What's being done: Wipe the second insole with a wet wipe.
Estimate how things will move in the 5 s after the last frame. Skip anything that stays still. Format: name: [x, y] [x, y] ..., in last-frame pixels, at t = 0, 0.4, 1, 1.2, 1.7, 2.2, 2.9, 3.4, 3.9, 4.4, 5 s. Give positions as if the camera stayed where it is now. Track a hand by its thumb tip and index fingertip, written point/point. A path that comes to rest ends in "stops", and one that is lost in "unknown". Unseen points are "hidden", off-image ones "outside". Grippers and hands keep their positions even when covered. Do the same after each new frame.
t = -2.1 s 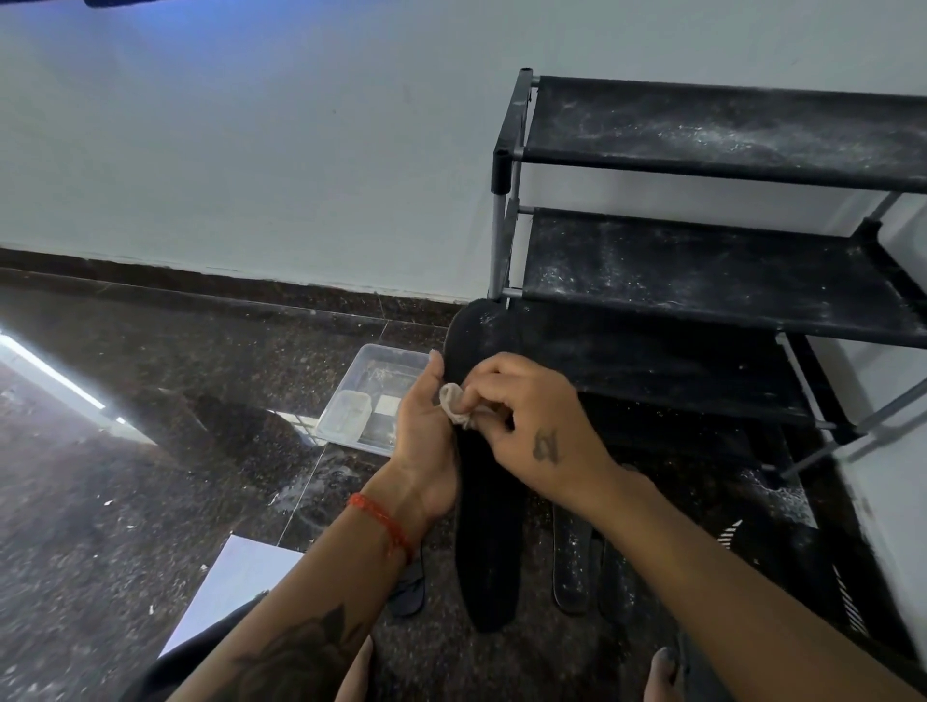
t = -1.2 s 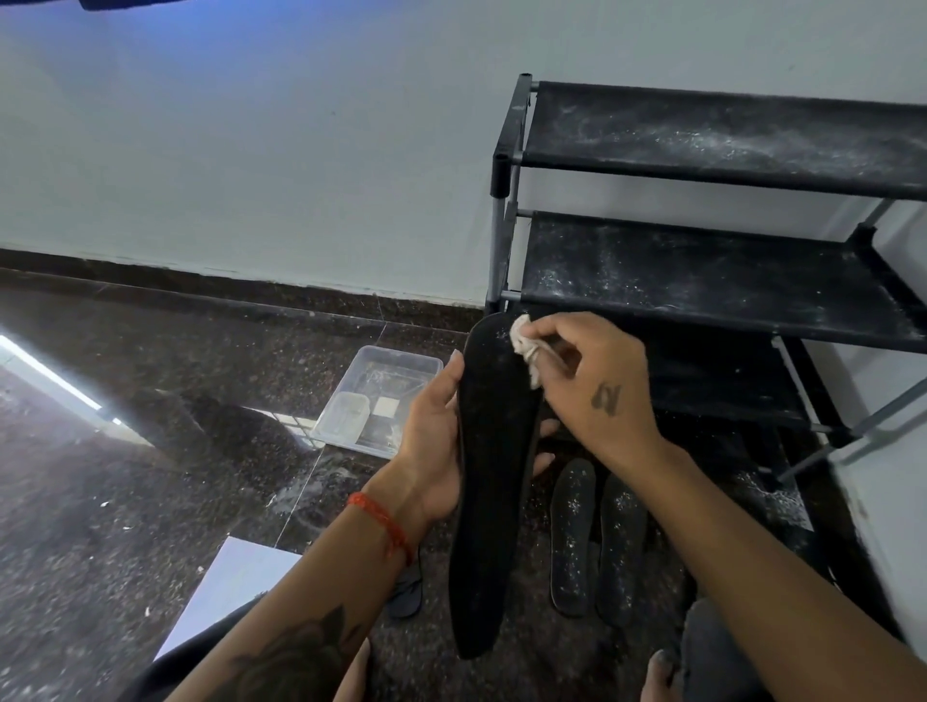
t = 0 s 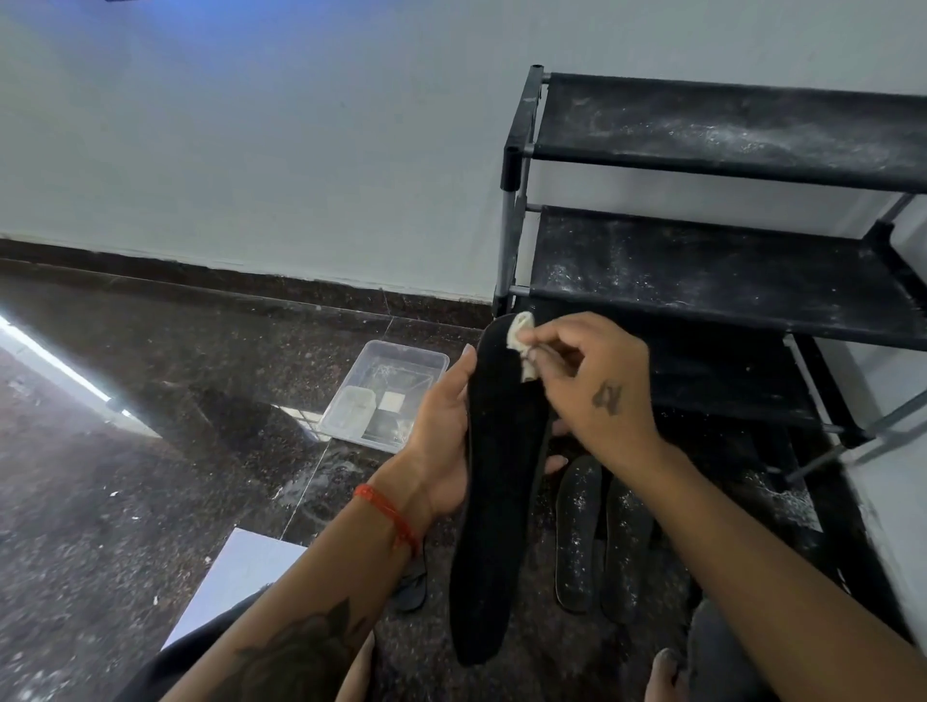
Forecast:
black insole: [500, 481] [500, 481] [502, 485] [506, 491] [506, 491] [507, 497] [491, 501] [495, 499] stops
white wet wipe: [521, 340] [545, 341] [567, 328] [492, 346] [504, 344] [517, 333] [496, 389] [507, 401] [525, 391] [528, 382] [515, 352]
left hand: [475, 347]/[545, 376] [468, 351]/[543, 377] [474, 349]/[549, 379] [490, 353]/[550, 372] [478, 351]/[549, 373] [486, 355]/[553, 378] [476, 352]/[547, 387] [470, 354]/[544, 384] [469, 355]/[538, 381] [470, 348]/[544, 381] [475, 348]/[555, 396]
right hand: [539, 352]/[522, 339] [557, 348]/[541, 338] [578, 331]/[566, 308] [508, 355]/[496, 346] [525, 351]/[512, 337] [525, 345]/[520, 329] [491, 389]/[477, 362] [492, 395]/[496, 392] [514, 386]/[510, 379] [530, 379]/[512, 363] [520, 364]/[509, 334]

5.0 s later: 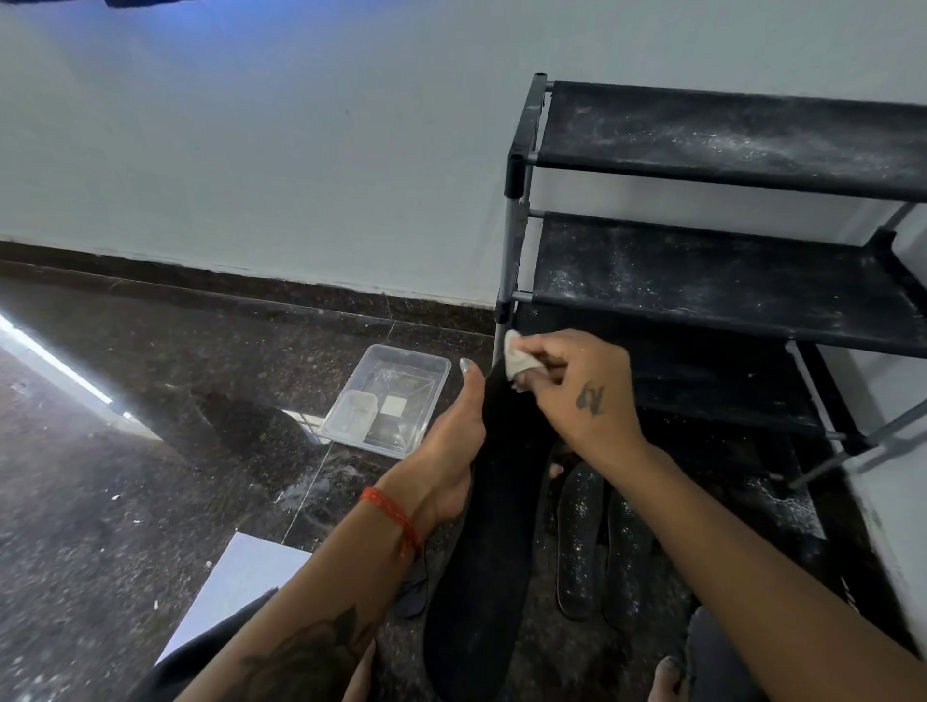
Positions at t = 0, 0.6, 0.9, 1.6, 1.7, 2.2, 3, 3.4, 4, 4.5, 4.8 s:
black insole: [501, 504] [483, 499] [498, 501] [479, 491] [484, 491] stops
white wet wipe: [519, 359] [488, 398] [518, 356] [480, 419] [504, 409] [500, 413] [498, 346] [547, 375] [560, 336] [480, 435] [469, 432]
left hand: [479, 354]/[558, 403] [459, 346]/[546, 397] [474, 350]/[556, 398] [437, 340]/[521, 370] [448, 341]/[528, 373] [455, 338]/[530, 378] [463, 345]/[528, 378] [458, 347]/[519, 376] [452, 347]/[526, 381] [450, 354]/[517, 382] [448, 353]/[519, 388]
right hand: [524, 370]/[512, 340] [490, 396]/[480, 385] [524, 361]/[511, 336] [490, 417]/[476, 416] [519, 402]/[499, 403] [526, 401]/[495, 402] [508, 354]/[488, 337] [547, 367]/[531, 348] [575, 338]/[558, 321] [497, 434]/[480, 434] [481, 436]/[450, 417]

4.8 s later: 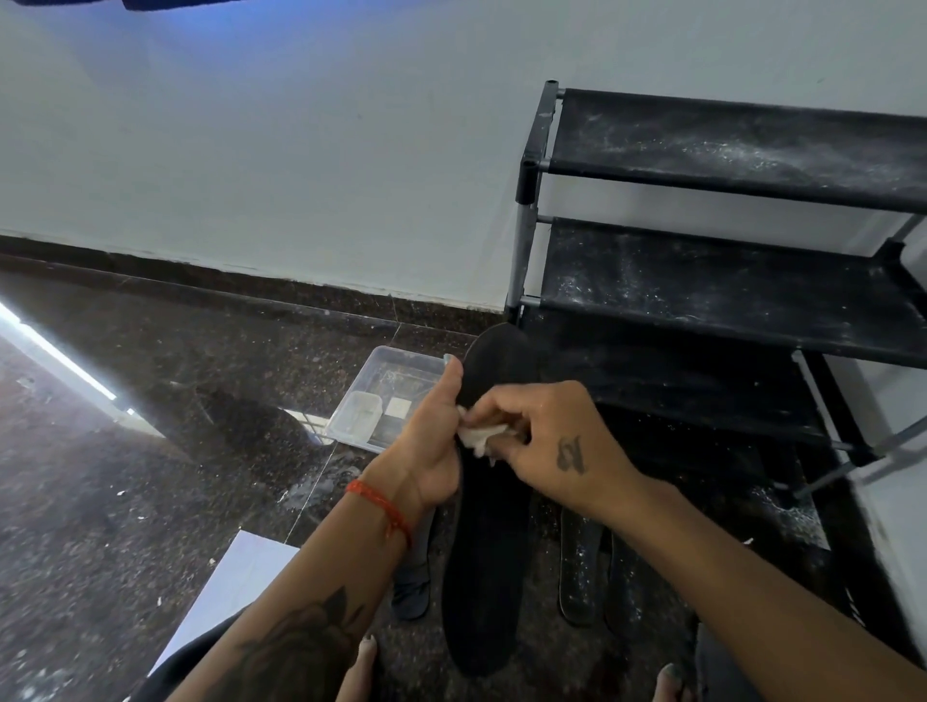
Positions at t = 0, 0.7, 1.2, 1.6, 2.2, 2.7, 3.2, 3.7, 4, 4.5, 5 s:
black insole: [492, 489] [506, 449] [505, 431] [502, 430] [493, 442] [491, 418] [500, 433] [497, 429] [500, 428] [499, 431] [483, 444]
white wet wipe: [479, 436] [549, 376] [534, 390] [524, 391] [482, 417] [480, 434] [575, 343] [529, 379] [584, 327] [558, 334] [565, 351]
left hand: [458, 357]/[528, 392] [492, 350]/[568, 390] [476, 350]/[552, 384] [468, 353]/[547, 386] [466, 354]/[543, 383] [461, 354]/[528, 385] [465, 348]/[550, 383] [463, 350]/[540, 388] [456, 347]/[535, 385] [458, 343]/[535, 375] [467, 346]/[545, 377]
right hand: [490, 440]/[461, 421] [548, 378]/[539, 363] [549, 389]/[523, 378] [536, 387]/[518, 383] [494, 424]/[477, 413] [495, 431]/[475, 431] [589, 345]/[574, 326] [536, 379]/[518, 366] [594, 334]/[581, 311] [571, 335]/[551, 311] [576, 352]/[552, 334]

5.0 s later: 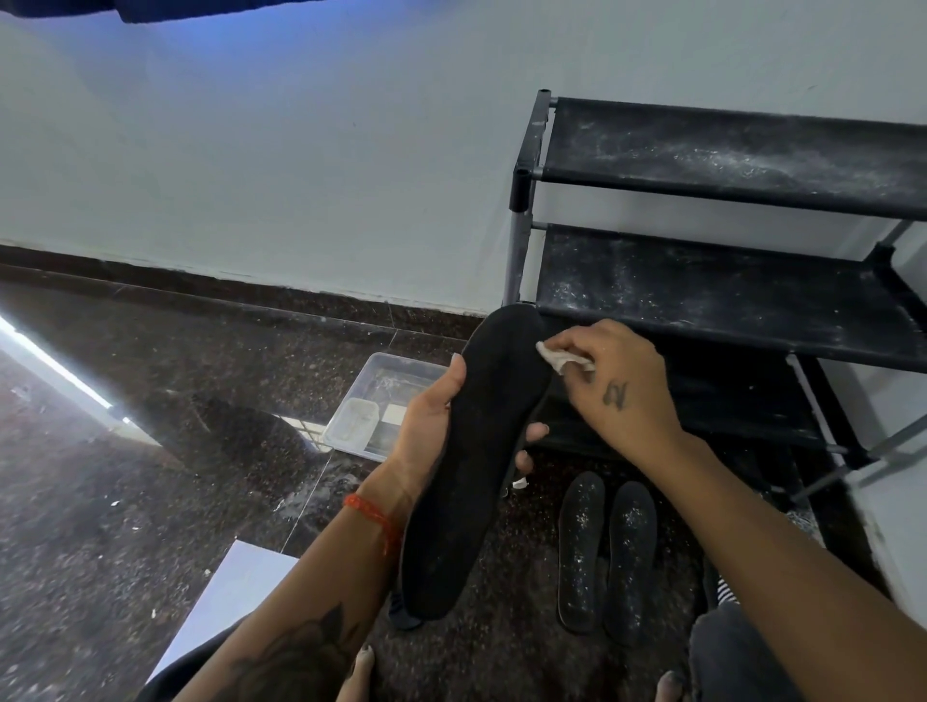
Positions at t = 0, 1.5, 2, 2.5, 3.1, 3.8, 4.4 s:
black insole: [478, 452] [479, 439] [472, 436] [475, 433] [479, 434] [468, 425] [462, 421]
white wet wipe: [559, 358] [565, 357] [537, 408] [534, 410] [542, 380] [517, 466] [536, 482]
left hand: [461, 353]/[540, 384] [440, 352]/[536, 378] [440, 352]/[519, 395] [428, 351]/[523, 395] [431, 355]/[516, 385] [425, 351]/[509, 366] [408, 349]/[503, 365]
right hand: [570, 359]/[545, 340] [574, 359]/[555, 348] [532, 410]/[517, 411] [518, 412]/[507, 413] [541, 378]/[527, 377] [510, 473]/[501, 467] [527, 487]/[513, 480]

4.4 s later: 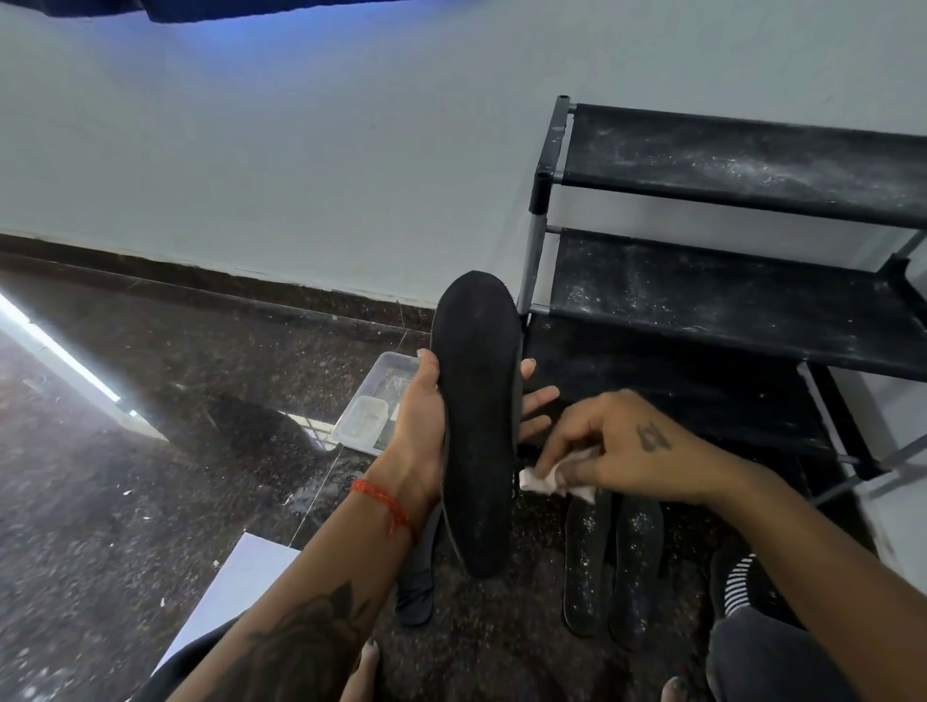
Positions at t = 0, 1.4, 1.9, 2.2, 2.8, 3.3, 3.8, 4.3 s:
black insole: [479, 417] [489, 417] [495, 422] [495, 420] [507, 439] [498, 432] [515, 421] [511, 387]
white wet wipe: [555, 478] [548, 461] [528, 426] [555, 387] [509, 402] [513, 415] [514, 394] [492, 433]
left hand: [429, 345]/[521, 364] [448, 349]/[541, 373] [461, 352]/[552, 376] [459, 347]/[540, 370] [483, 352]/[562, 383] [480, 351]/[548, 390] [492, 358]/[559, 389] [478, 353]/[551, 377]
right hand: [546, 483]/[532, 475] [527, 471]/[515, 472] [521, 434]/[511, 422] [555, 396]/[542, 380] [505, 414]/[491, 386] [511, 421]/[500, 398] [506, 404]/[502, 382] [497, 441]/[478, 425]

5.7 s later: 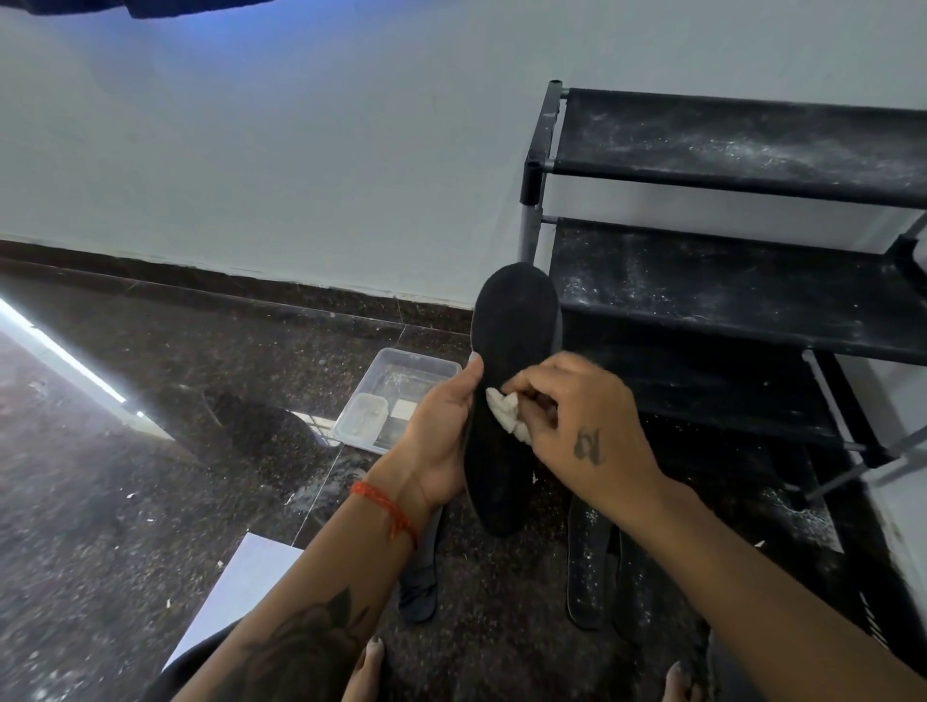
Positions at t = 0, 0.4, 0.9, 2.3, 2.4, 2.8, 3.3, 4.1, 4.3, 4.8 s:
black insole: [504, 381] [494, 387] [499, 376] [503, 367] [503, 362] [501, 370] [509, 367] [517, 373] [516, 365] [504, 373]
white wet wipe: [507, 412] [488, 449] [480, 423] [478, 469] [509, 470] [500, 478] [509, 458] [509, 473] [510, 414] [519, 411]
right hand: [520, 402]/[506, 393] [487, 437]/[485, 442] [471, 450]/[472, 427] [500, 464]/[471, 469] [534, 448]/[492, 463] [523, 455]/[484, 477] [531, 437]/[509, 464] [527, 460]/[506, 482] [524, 416]/[503, 418] [537, 406]/[515, 419]

